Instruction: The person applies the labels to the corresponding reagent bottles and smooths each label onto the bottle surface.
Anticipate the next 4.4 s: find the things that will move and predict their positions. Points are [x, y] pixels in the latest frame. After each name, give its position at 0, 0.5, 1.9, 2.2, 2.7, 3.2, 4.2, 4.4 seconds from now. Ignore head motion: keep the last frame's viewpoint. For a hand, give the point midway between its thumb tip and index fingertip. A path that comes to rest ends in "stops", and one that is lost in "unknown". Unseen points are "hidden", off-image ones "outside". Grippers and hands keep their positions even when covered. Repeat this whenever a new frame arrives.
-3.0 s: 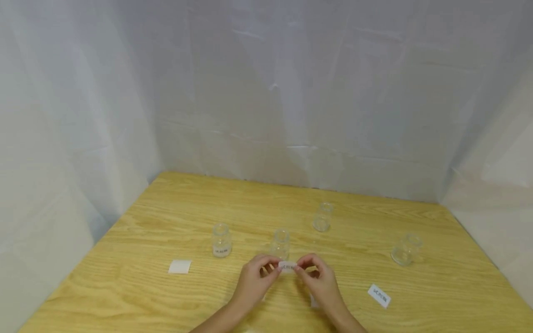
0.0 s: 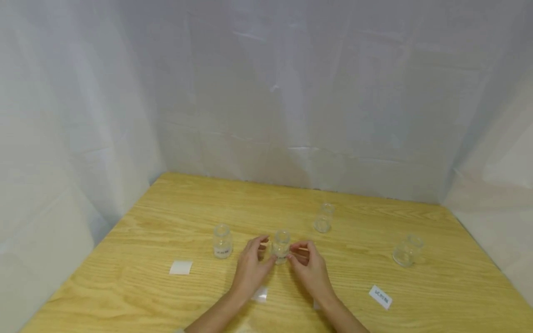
left hand: [266, 244] [270, 244] [270, 247] [269, 247] [268, 244] [267, 244] [273, 232] [301, 228]
right hand: [282, 248] [276, 246] [275, 250] [278, 249] [279, 248] [279, 249] [298, 237] [319, 222]

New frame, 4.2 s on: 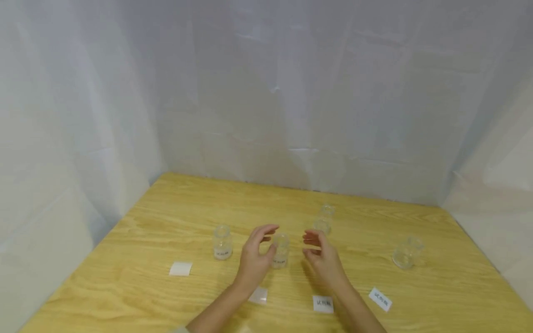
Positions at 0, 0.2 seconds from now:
left hand: [272, 234] [300, 229]
right hand: [297, 238] [318, 223]

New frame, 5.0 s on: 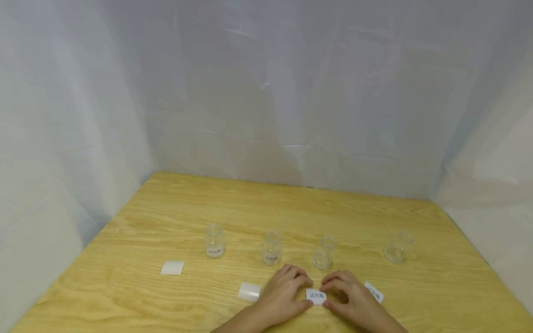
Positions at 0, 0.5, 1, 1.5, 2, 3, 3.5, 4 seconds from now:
white printed label: [316, 296] [316, 295] [316, 294] [320, 288] [324, 286] [324, 287] [323, 288] [320, 284]
left hand: [305, 290] [304, 288] [304, 288] [307, 282] [307, 280] [308, 281] stops
right hand: [312, 292] [312, 291] [312, 289] [315, 279] [319, 272] [320, 276] [317, 278] [310, 281]

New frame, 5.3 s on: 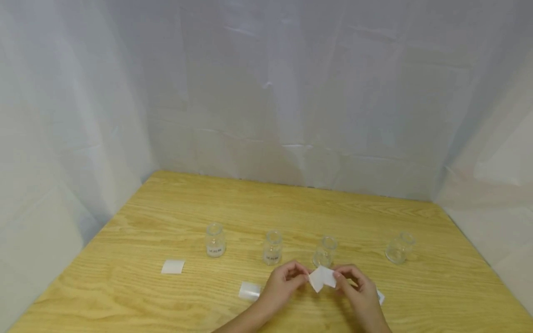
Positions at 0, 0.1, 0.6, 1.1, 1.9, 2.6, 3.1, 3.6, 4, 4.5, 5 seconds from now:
white printed label: [328, 277] [328, 276] [335, 270] [334, 270] [333, 272] [334, 276] [333, 277] [330, 271] [332, 270] [328, 267] [328, 265]
white label backing paper: [316, 279] [316, 278] [314, 281] [318, 304] stops
left hand: [301, 271] [300, 271] [297, 274] [301, 291] [299, 288] [325, 273] [325, 274] [319, 268] [317, 266] [310, 257] [307, 252]

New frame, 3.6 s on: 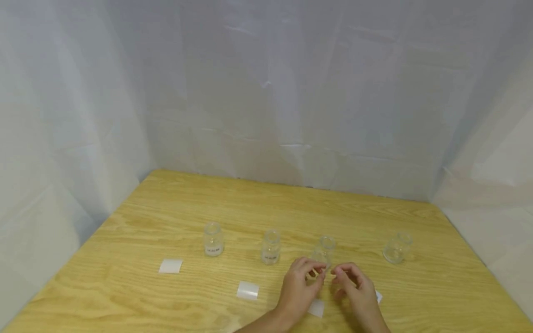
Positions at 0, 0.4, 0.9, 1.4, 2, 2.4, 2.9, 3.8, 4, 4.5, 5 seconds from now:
white printed label: [328, 271] [330, 269] [327, 267] [326, 265] [325, 264] stops
left hand: [318, 268] [316, 266] [308, 257] [306, 251] [307, 251] [308, 252] [308, 251] [311, 249] stops
right hand: [325, 266] [326, 264] [325, 264] [323, 261] [324, 259] [322, 259] [322, 258] [320, 250] stops

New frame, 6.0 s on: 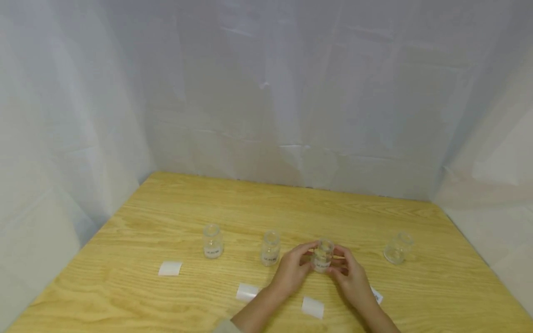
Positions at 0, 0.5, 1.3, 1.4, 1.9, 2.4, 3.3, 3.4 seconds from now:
right hand: [319, 255] [321, 254] [318, 255] [319, 255] [319, 257] [321, 257] [325, 255] [332, 253]

